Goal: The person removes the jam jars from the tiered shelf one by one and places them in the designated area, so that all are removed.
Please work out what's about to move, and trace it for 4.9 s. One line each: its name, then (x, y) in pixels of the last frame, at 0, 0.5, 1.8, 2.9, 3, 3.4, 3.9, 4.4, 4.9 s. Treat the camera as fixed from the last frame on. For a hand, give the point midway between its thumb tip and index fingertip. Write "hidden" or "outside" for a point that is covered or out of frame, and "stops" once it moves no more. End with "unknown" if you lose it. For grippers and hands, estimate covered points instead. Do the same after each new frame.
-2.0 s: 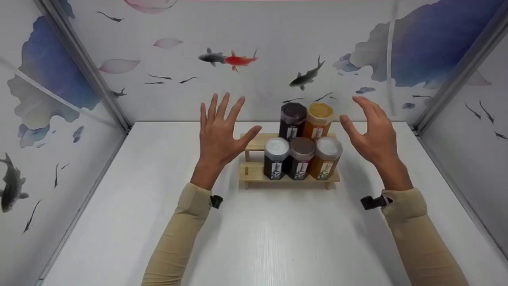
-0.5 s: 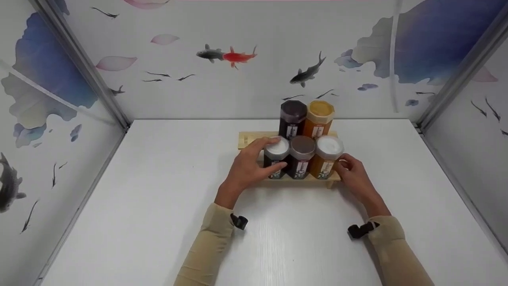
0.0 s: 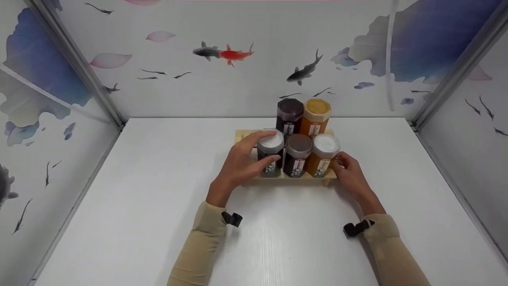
dark jam jar with white lid: (271, 153) (218, 128) (222, 139) stops
left hand: (280, 146) (229, 123) (225, 133) (227, 133) (227, 132) (271, 131) (306, 151) stops

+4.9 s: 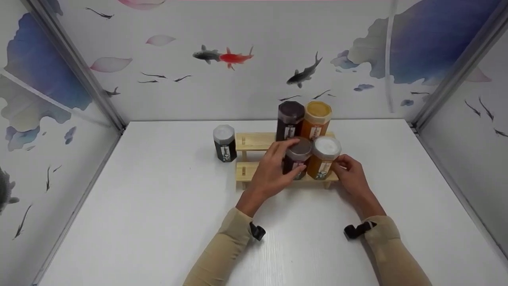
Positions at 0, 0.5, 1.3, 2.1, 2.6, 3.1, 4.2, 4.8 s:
dark red jam jar with brown lid: (298, 158) (292, 154) (218, 123) (204, 144) stops
left hand: (305, 154) (300, 153) (224, 120) (210, 139) (209, 140) (212, 131) (324, 152) (336, 159)

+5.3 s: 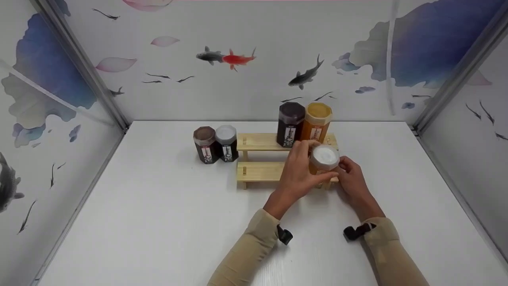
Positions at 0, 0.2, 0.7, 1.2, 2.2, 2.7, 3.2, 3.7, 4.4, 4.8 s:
orange jam jar with white lid: (324, 164) (322, 164) (303, 158) (254, 143) (173, 138) (184, 148) stops
left hand: (331, 160) (330, 160) (313, 152) (261, 134) (180, 128) (186, 141) (185, 139) (186, 138) (261, 122) (299, 127)

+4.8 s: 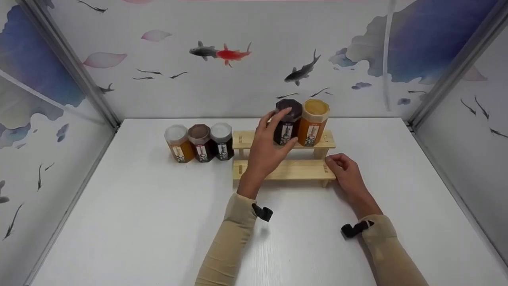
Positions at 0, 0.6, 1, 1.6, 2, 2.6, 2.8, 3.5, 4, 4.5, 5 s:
dark purple jam jar with dark lid: (287, 122) (280, 125) (277, 126) (256, 126) (228, 132) (217, 150) (220, 156) stops
left hand: (296, 125) (285, 126) (285, 127) (263, 125) (235, 131) (222, 147) (227, 154) (226, 159) (227, 159) (242, 149) (286, 146)

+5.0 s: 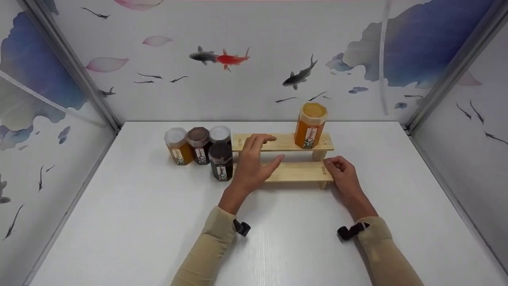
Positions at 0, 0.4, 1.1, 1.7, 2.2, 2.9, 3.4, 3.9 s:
orange jam jar with yellow lid: (310, 126) (310, 126) (308, 130) (287, 137) (244, 130) (198, 134) (187, 143) (197, 157)
left hand: (283, 149) (312, 133) (316, 133) (295, 139) (249, 129) (201, 130) (190, 139) (201, 151)

